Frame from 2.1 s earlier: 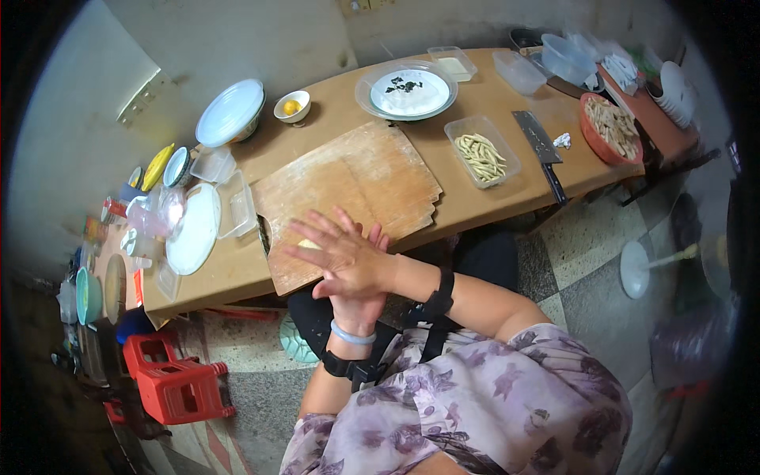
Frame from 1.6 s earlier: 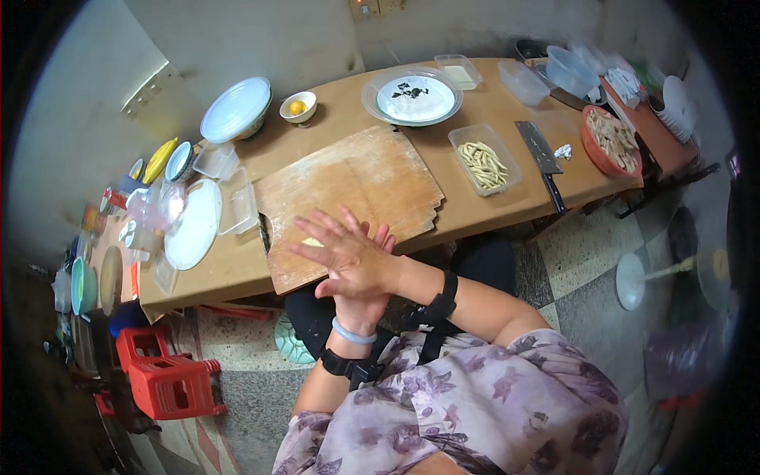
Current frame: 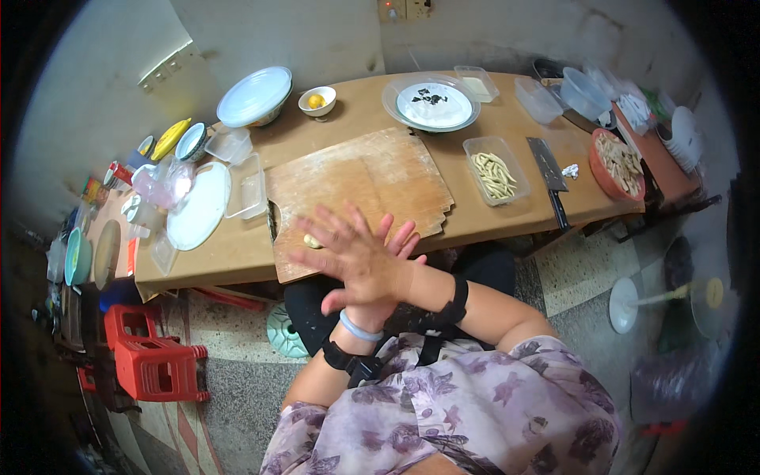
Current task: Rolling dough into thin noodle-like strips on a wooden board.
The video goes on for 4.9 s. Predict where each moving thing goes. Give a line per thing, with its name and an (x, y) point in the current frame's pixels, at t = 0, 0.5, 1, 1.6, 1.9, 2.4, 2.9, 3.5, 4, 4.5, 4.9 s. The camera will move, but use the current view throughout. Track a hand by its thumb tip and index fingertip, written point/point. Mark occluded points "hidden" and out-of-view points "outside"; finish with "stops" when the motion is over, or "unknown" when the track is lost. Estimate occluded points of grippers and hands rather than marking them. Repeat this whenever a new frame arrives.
left hand: (348, 248)/(387, 216) (329, 240)/(373, 211) (326, 245)/(369, 215) (322, 246)/(361, 215) (351, 247)/(387, 219) (331, 241)/(378, 215) (325, 244)/(368, 217) (326, 263)/(338, 221) (359, 253)/(395, 230) (346, 271)/(385, 230) (340, 250)/(377, 227)
right hand: (323, 315)/(289, 262) (326, 348)/(285, 293) (334, 333)/(301, 281) (334, 332)/(302, 282) (324, 303)/(295, 250) (329, 341)/(295, 289) (339, 323)/(313, 275) (338, 295)/(320, 251) (325, 314)/(297, 262) (335, 298)/(315, 252) (330, 338)/(299, 289)

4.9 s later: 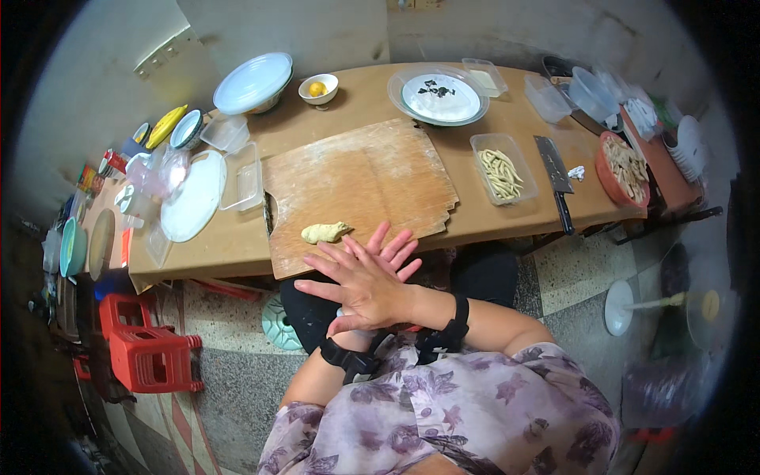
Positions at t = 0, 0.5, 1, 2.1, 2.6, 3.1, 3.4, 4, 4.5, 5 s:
thin dough strip: hidden hidden hidden hidden (388, 240) (388, 243) (463, 184) hidden hidden hidden
left hand: (342, 246)/(381, 222) (342, 241)/(383, 220) (313, 234)/(350, 200) (341, 220)/(385, 196) (336, 221)/(384, 205) (343, 225)/(388, 211) (344, 224)/(378, 208) (328, 235)/(360, 222) (305, 238)/(334, 222) (295, 232)/(299, 216)
right hand: (330, 337)/(299, 286) (344, 303)/(325, 253) (326, 325)/(299, 266) (344, 251)/(341, 202) (416, 241)/(417, 216) (397, 251)/(400, 243) (475, 192)/(474, 187) (507, 150)/(509, 146) (508, 153)/(508, 148) (437, 212)/(435, 195)

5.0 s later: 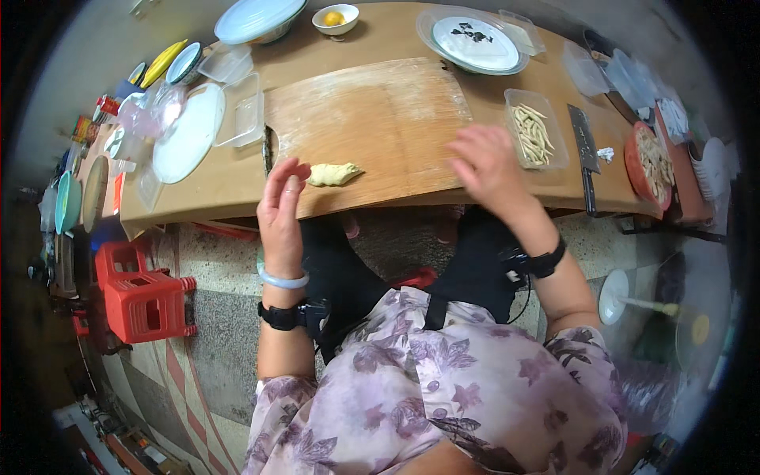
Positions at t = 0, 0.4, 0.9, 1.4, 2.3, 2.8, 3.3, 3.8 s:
pale yellow dough lump: (331, 175) (339, 176) (356, 171) (360, 168) (341, 170) (319, 170) stops
thin dough strip: hidden hidden hidden (384, 167) (400, 164) hidden hidden hidden
left hand: (290, 177)/(295, 158) (344, 189)/(336, 162) (364, 179)/(362, 160) (365, 174)/(362, 162) (355, 167)/(344, 147) (338, 161)/(358, 150) (331, 211)/(361, 173) (318, 175)/(371, 138)
right hand: (454, 164)/(453, 145) (355, 175)/(351, 157) (371, 173)/(370, 164) (387, 169)/(383, 159) (403, 157)/(399, 155) (357, 212)/(351, 202) (331, 241)/(313, 179) (326, 287)/(294, 215)

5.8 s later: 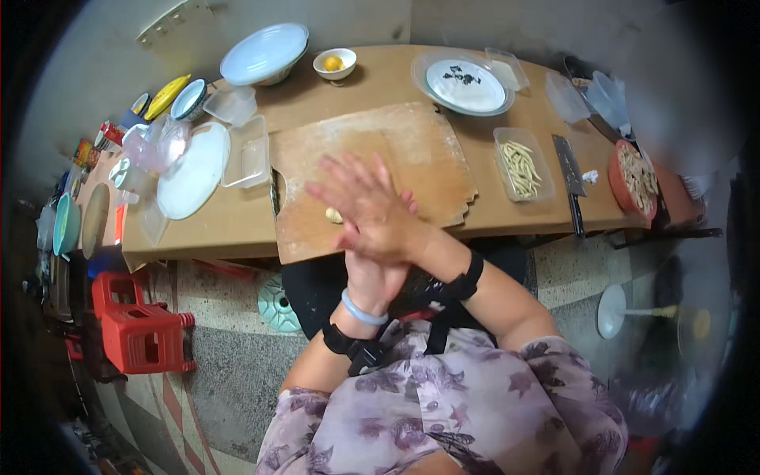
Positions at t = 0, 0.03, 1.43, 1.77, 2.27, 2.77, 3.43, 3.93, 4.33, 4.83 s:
left hand: (344, 219)/(383, 186) (341, 214)/(381, 181) (356, 204)/(391, 175) (352, 212)/(395, 178) (361, 206)/(401, 177) (362, 205)/(401, 178) (349, 199)/(394, 177) (346, 197)/(390, 174) (348, 198)/(387, 160) (333, 195)/(385, 162)
right hand: (329, 264)/(306, 199) (337, 258)/(318, 194) (357, 268)/(337, 200) (329, 292)/(295, 218) (336, 257)/(312, 193) (350, 259)/(328, 193) (366, 305)/(337, 246) (344, 259)/(348, 200) (346, 240)/(339, 169) (327, 273)/(315, 203)

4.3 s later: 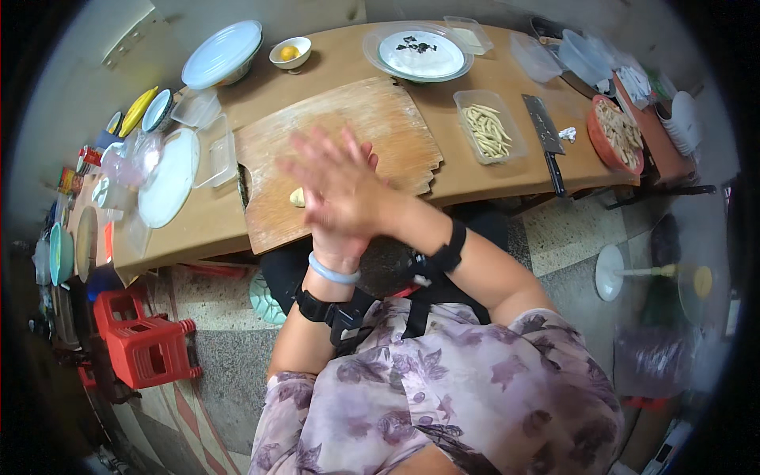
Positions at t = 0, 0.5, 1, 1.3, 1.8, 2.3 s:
left hand: (292, 184)/(332, 141) (281, 184)/(332, 143) (279, 190)/(329, 152) (295, 186)/(346, 153) (307, 183)/(360, 164) (327, 179)/(376, 166)
right hand: (296, 226)/(281, 159) (285, 261)/(263, 195) (285, 274)/(257, 216) (298, 247)/(278, 189) (369, 150)/(371, 116) (383, 198)/(382, 188)

